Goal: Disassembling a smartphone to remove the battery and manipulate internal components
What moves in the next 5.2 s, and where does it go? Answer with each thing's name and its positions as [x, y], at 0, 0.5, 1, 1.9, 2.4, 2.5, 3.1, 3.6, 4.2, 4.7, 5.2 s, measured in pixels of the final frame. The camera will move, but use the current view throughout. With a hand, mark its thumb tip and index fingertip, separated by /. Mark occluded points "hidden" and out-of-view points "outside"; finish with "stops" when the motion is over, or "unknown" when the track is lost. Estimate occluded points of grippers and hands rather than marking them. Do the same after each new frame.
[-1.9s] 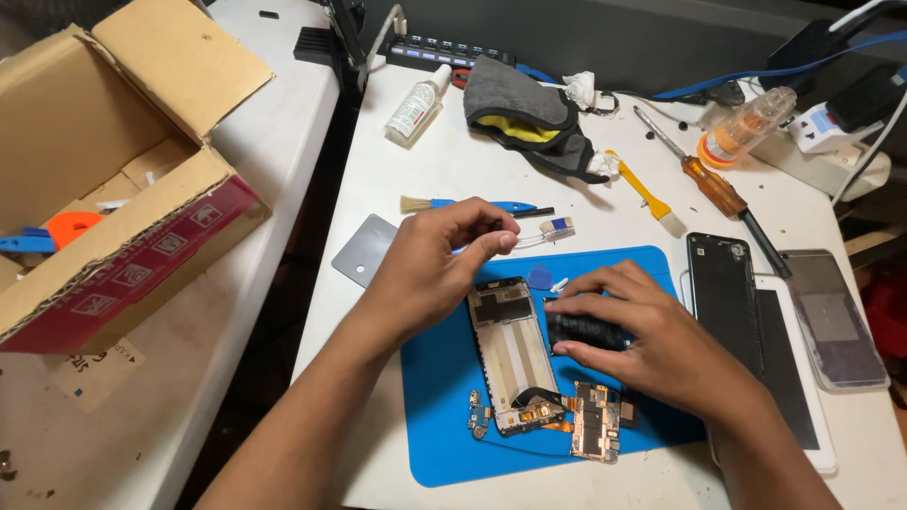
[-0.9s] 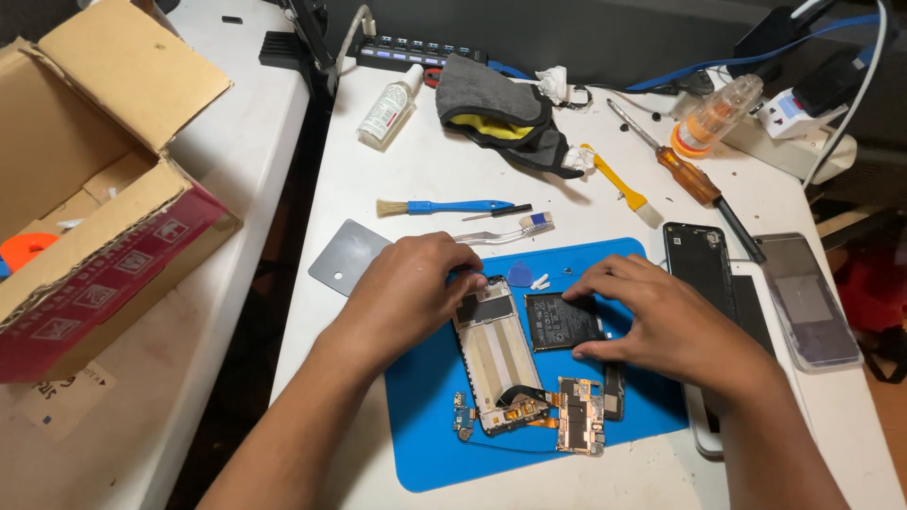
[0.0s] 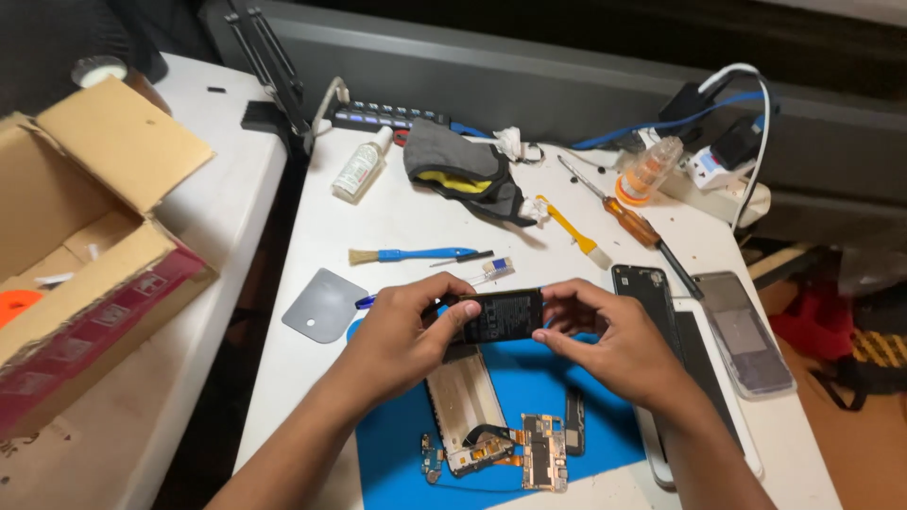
black phone battery: [499, 316] [491, 325] [503, 330] [515, 355] [517, 334] [519, 337] [513, 333] [523, 326] [552, 331] [542, 359] [540, 363]
left hand: [470, 304]/[480, 300] [470, 307]/[470, 315] [477, 310]/[491, 298] [499, 342]/[535, 339] [507, 339]/[496, 359] [508, 345]/[500, 359] [506, 340]/[496, 350] [491, 327]/[509, 313] [426, 280]/[458, 254] [453, 279]/[467, 260] [458, 290]/[472, 270]
right hand: [545, 339]/[539, 298] [544, 329]/[537, 294] [549, 340]/[533, 299] [545, 330]/[542, 327] [549, 318]/[550, 329] [550, 326]/[547, 333] [539, 331]/[556, 336] [549, 330]/[547, 330] [547, 337]/[557, 334] [542, 392]/[520, 348] [538, 393]/[511, 349]

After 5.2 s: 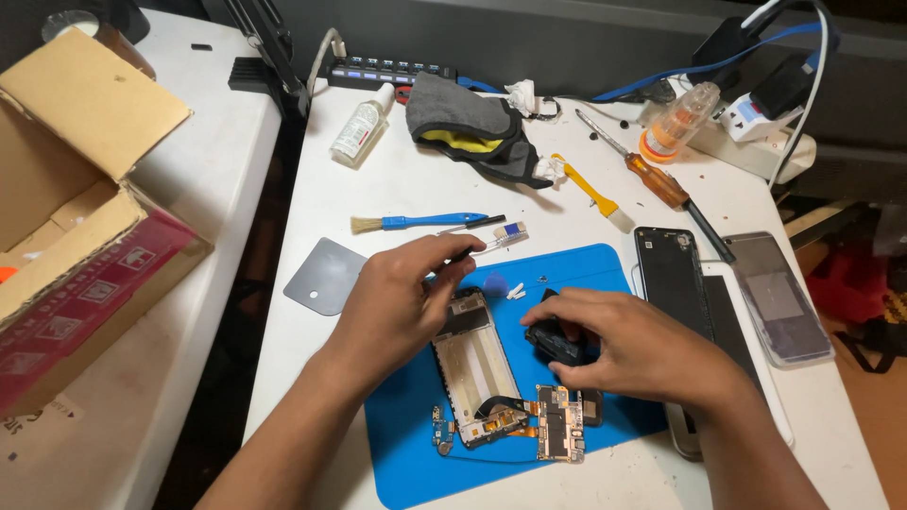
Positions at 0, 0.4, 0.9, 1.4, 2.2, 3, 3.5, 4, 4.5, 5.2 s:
opened phone frame: [476, 368] [476, 368] [476, 367] [474, 368] [474, 368] [478, 369] [478, 369] [479, 370] [485, 387] [485, 387]
left hand: [466, 259]/[481, 237] [444, 268]/[470, 264] [467, 296]/[472, 284] [450, 293]/[459, 289] [450, 294]/[463, 282] [464, 298]/[476, 285] [464, 302]/[475, 288] [468, 302]/[479, 287] [516, 325]/[535, 314] [530, 364]/[547, 352]
right hand: [554, 367]/[525, 320] [542, 361]/[518, 309] [554, 385]/[532, 324] [525, 388]/[520, 367] [516, 428]/[513, 410] [566, 341]/[562, 319] [546, 359]/[535, 334] [545, 360]/[534, 334] [541, 377]/[540, 355] [573, 369]/[559, 326]

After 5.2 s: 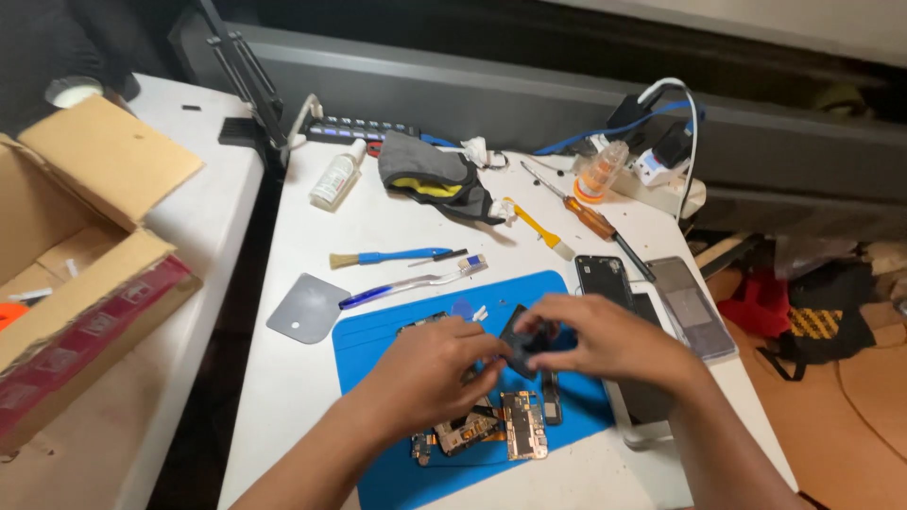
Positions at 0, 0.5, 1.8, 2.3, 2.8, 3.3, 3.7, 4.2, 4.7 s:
black speaker module: [551, 398] [551, 398] [551, 398] [551, 398] [551, 398] [554, 393] [548, 389] [552, 395] [563, 348]
left hand: [497, 367]/[511, 357] [493, 361]/[501, 338] [488, 309]/[496, 306] [500, 330]/[497, 335] [485, 318]/[486, 323] [480, 316]/[481, 317] [480, 316]/[481, 320] [477, 313]/[473, 319] [485, 407]/[486, 390]
right hand: [534, 371]/[519, 335] [534, 369]/[509, 315] [549, 304]/[525, 299] [549, 308]/[528, 294] [545, 342]/[534, 328] [563, 399]/[556, 384] [550, 394]/[543, 378] [563, 421]/[547, 385] [545, 368]/[547, 368]

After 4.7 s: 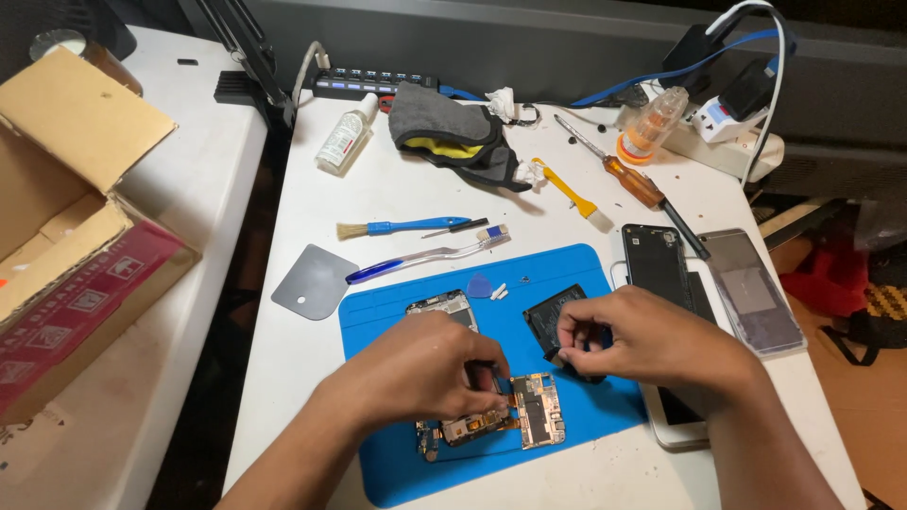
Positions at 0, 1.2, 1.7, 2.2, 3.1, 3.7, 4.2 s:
black speaker module: [592, 341] [523, 311] [527, 352] [561, 374] hidden hidden hidden
left hand: [498, 404]/[501, 384] [484, 313]/[492, 303] [514, 356]/[523, 349] [491, 309]/[493, 304] [485, 392]/[477, 391] [486, 378]/[494, 367] [475, 355]/[492, 344]
right hand: [570, 362]/[573, 363] [535, 323]/[518, 310] [537, 364]/[532, 353] [547, 408]/[523, 371] [526, 409]/[526, 361] [546, 433]/[529, 387] [518, 392]/[514, 382]

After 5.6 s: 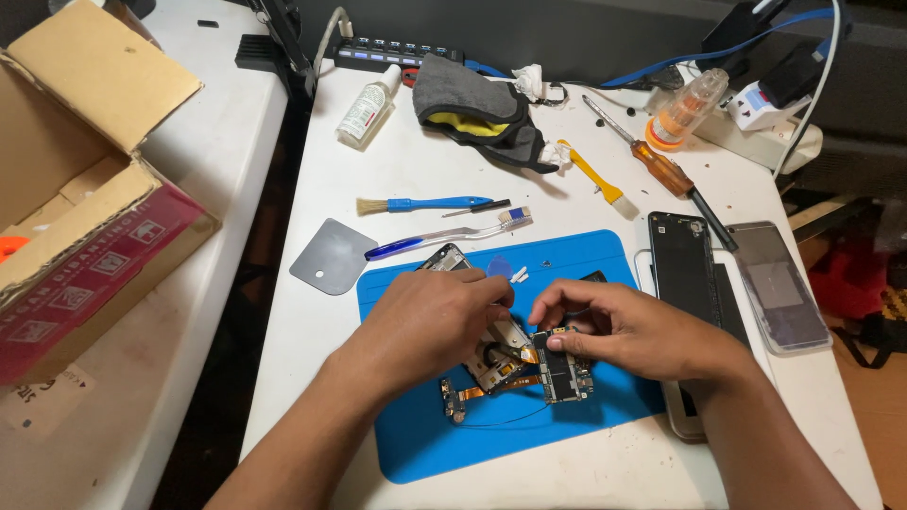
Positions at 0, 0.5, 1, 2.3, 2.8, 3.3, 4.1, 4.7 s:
opened phone frame: [479, 322] [473, 313] [469, 338] [474, 333] [476, 337] stops
phone motherboard: [563, 366] [562, 351] [554, 383] stops
left hand: [493, 302]/[512, 288] [485, 290]/[504, 273] [504, 321]/[518, 319] [448, 272]/[455, 252] [428, 289]/[459, 263] [469, 271]/[472, 262] [447, 255]/[452, 253] [457, 265]/[456, 266]
right hand: [550, 342]/[533, 331] [552, 352]/[535, 303] [536, 359]/[523, 341] [530, 341]/[519, 331] [591, 302]/[578, 282] [565, 314]/[541, 289] [577, 335]/[570, 285] [570, 287]/[569, 283]

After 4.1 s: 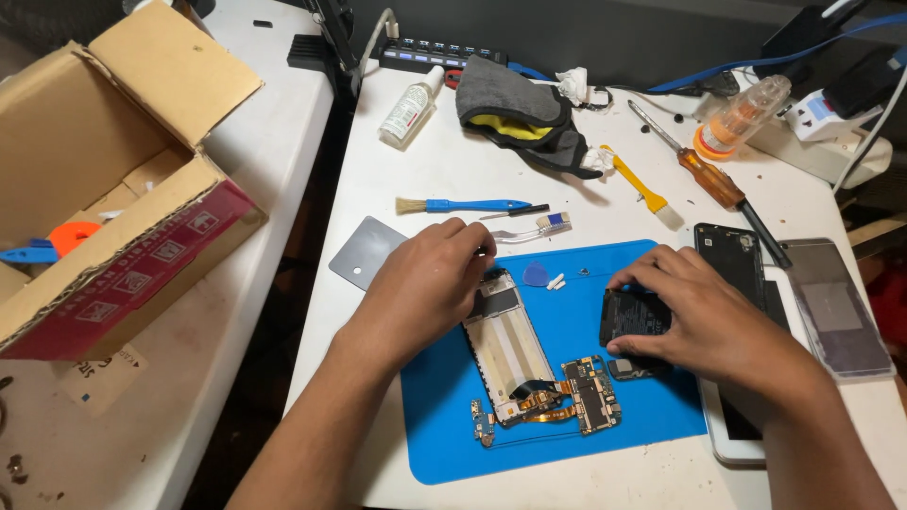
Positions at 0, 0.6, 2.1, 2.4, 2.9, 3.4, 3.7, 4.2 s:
opened phone frame: [507, 348] [507, 349] [514, 360] [523, 363] [511, 355] stops
left hand: [484, 260]/[488, 258] [494, 271]/[492, 272] [563, 342]/[526, 349] [539, 316]/[522, 337] [556, 361]/[547, 353] [555, 350]/[550, 350] [555, 345]/[552, 342] [555, 341]/[550, 337]
right hand: [613, 349]/[607, 296] [608, 299]/[607, 295] [594, 440]/[603, 392] [595, 444]/[596, 411] [618, 395]/[612, 370] [610, 357]/[597, 304] [614, 334]/[627, 322] [611, 322]/[601, 289]

